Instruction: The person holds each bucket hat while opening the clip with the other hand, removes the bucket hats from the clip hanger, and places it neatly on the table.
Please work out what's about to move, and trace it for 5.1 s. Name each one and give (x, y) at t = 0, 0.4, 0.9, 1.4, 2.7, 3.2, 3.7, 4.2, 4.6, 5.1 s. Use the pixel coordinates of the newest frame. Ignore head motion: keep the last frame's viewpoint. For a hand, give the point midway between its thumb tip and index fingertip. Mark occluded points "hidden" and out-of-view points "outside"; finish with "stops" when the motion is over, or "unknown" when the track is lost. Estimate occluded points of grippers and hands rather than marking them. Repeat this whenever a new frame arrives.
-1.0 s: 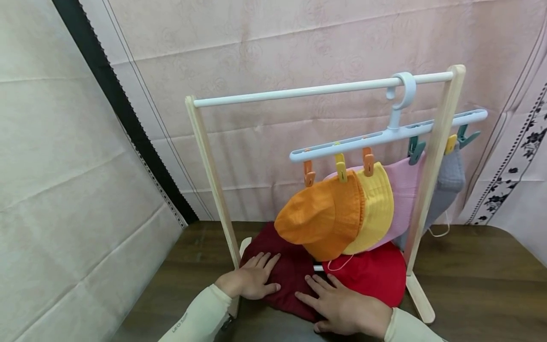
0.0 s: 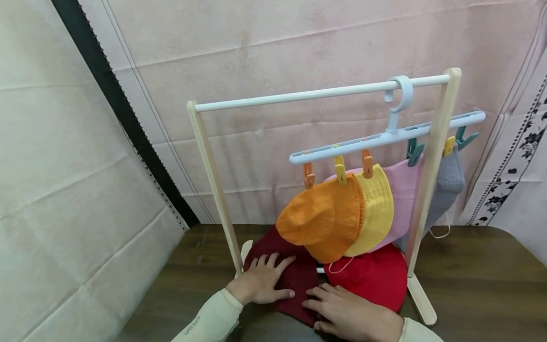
light blue clip hanger: (391, 137) (391, 137) (391, 137) (391, 137) (387, 138) (364, 139) (343, 140) (324, 142) (308, 143) (307, 143)
orange bucket hat: (324, 218) (324, 218) (324, 218) (323, 217) (332, 218) (314, 218) (293, 213) (276, 209) (268, 208) (272, 204)
yellow bucket hat: (377, 209) (377, 209) (377, 209) (377, 209) (376, 196) (354, 197) (334, 200) (315, 203) (304, 207) (308, 208)
pink bucket hat: (404, 195) (404, 195) (404, 195) (404, 195) (406, 178) (383, 191) (364, 204) (352, 205) (339, 207) (336, 207)
left hand: (294, 276) (295, 275) (282, 243) (286, 222) (320, 204) (303, 201) (280, 199) (259, 191) (251, 184) (260, 190)
right hand: (306, 321) (308, 321) (310, 301) (348, 239) (377, 194) (368, 198) (379, 195) (362, 202) (352, 215) (343, 223)

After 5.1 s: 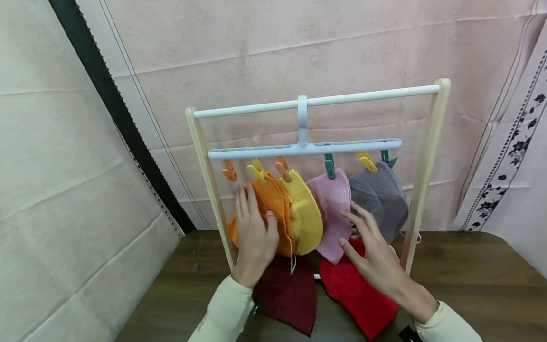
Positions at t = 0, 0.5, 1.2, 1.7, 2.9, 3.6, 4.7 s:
light blue clip hanger: (303, 149) (303, 149) (296, 148) (287, 150) (277, 153) stops
grey bucket hat: (381, 199) (375, 200) (364, 201) (354, 208) (350, 217) (356, 217) (349, 224)
orange bucket hat: (269, 209) (262, 199) (260, 199) (249, 193) (244, 205) stops
yellow bucket hat: (304, 213) (298, 209) (291, 212) (281, 208) (276, 210) stops
pink bucket hat: (332, 211) (316, 213) stops
left hand: (257, 195) (268, 193) (266, 193) (256, 188) (329, 179) (330, 169) (327, 171)
right hand: (339, 227) (374, 205) (370, 199) (358, 204) (350, 210) (349, 205) (351, 217)

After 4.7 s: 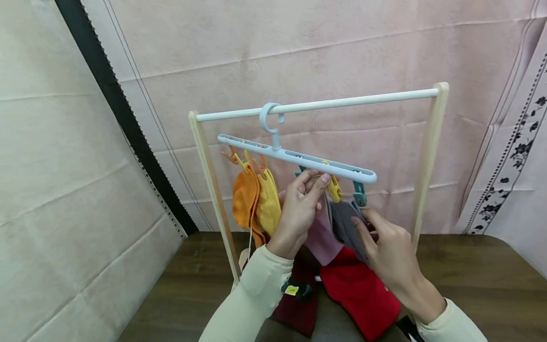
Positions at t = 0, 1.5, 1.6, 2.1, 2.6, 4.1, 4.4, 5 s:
grey bucket hat: (346, 224) (376, 234) (378, 234) (382, 244) (369, 248) (351, 264) stops
left hand: (327, 173) (354, 268) (358, 273) (359, 283) (340, 272) (324, 269) (324, 275) (326, 278)
right hand: (352, 219) (400, 191) (405, 190) (408, 190) (387, 199) (375, 234) (369, 260) (362, 260)

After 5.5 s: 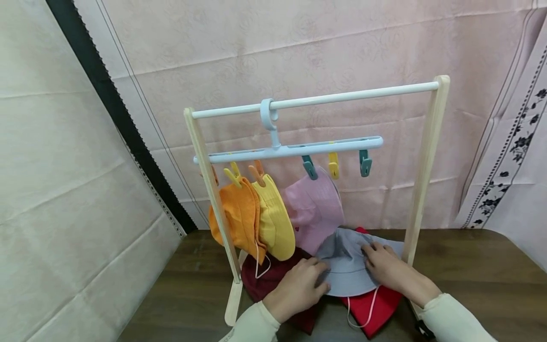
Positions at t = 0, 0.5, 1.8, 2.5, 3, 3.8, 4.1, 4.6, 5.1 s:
light blue clip hanger: (278, 151) (278, 151) (277, 151) (282, 150) (287, 148) (289, 149) (297, 148) (311, 146) (318, 144)
orange bucket hat: (238, 217) (238, 217) (251, 222) (253, 222) (256, 222) (255, 225) (261, 223) (262, 219) (263, 216)
yellow bucket hat: (276, 218) (276, 218) (277, 220) (280, 217) (283, 215) (283, 217) (288, 216) (300, 212) (311, 210)
pink bucket hat: (315, 207) (315, 207) (315, 207) (317, 204) (320, 204) (319, 205) (325, 205) (339, 201) (350, 196)
left hand: (328, 276) (312, 236) (254, 170) (254, 168) (258, 170) (264, 171) (272, 171) (287, 172) (293, 172)
right hand: (360, 254) (364, 217) (348, 164) (348, 162) (355, 161) (356, 160) (366, 158) (380, 156) (388, 151)

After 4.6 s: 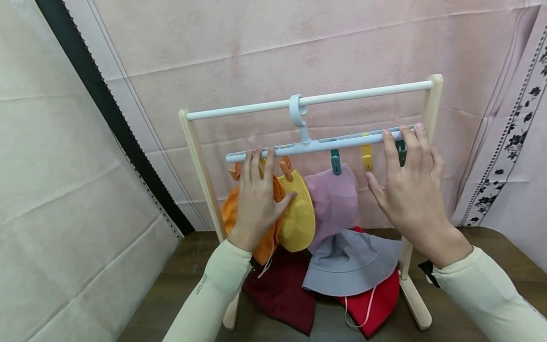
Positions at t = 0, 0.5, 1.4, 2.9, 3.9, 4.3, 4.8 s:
light blue clip hanger: (307, 146) (314, 144) (317, 143) (340, 142) (354, 141) (351, 142) (347, 142)
orange bucket hat: (258, 220) (259, 217) (258, 221) (277, 223) (287, 226) (286, 225) (282, 228)
yellow bucket hat: (297, 213) (307, 210) (309, 213) (323, 236) stops
pink bucket hat: (333, 201) (342, 197) (347, 195) (363, 186) stops
left hand: (282, 172) (289, 172) (292, 171) (259, 163) (280, 172) (282, 176) (277, 176)
right hand: (375, 156) (383, 150) (364, 149) (362, 151) (316, 194) (313, 195) (310, 200)

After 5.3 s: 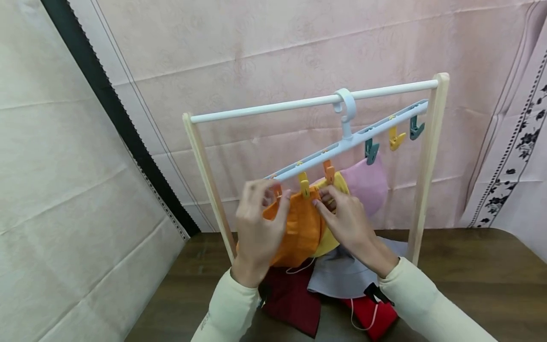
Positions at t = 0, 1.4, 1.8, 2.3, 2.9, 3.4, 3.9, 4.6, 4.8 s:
orange bucket hat: (292, 228) (289, 231) (287, 231) (290, 231) (301, 228) (304, 230) (313, 234) (305, 257) (300, 263)
left hand: (283, 186) (297, 174) (292, 170) (294, 170) (279, 204) (278, 239) (285, 258) (265, 238) (264, 233)
right hand: (312, 200) (309, 202) (304, 203) (313, 207) (325, 201) (336, 200) (353, 202) (345, 265) (336, 281)

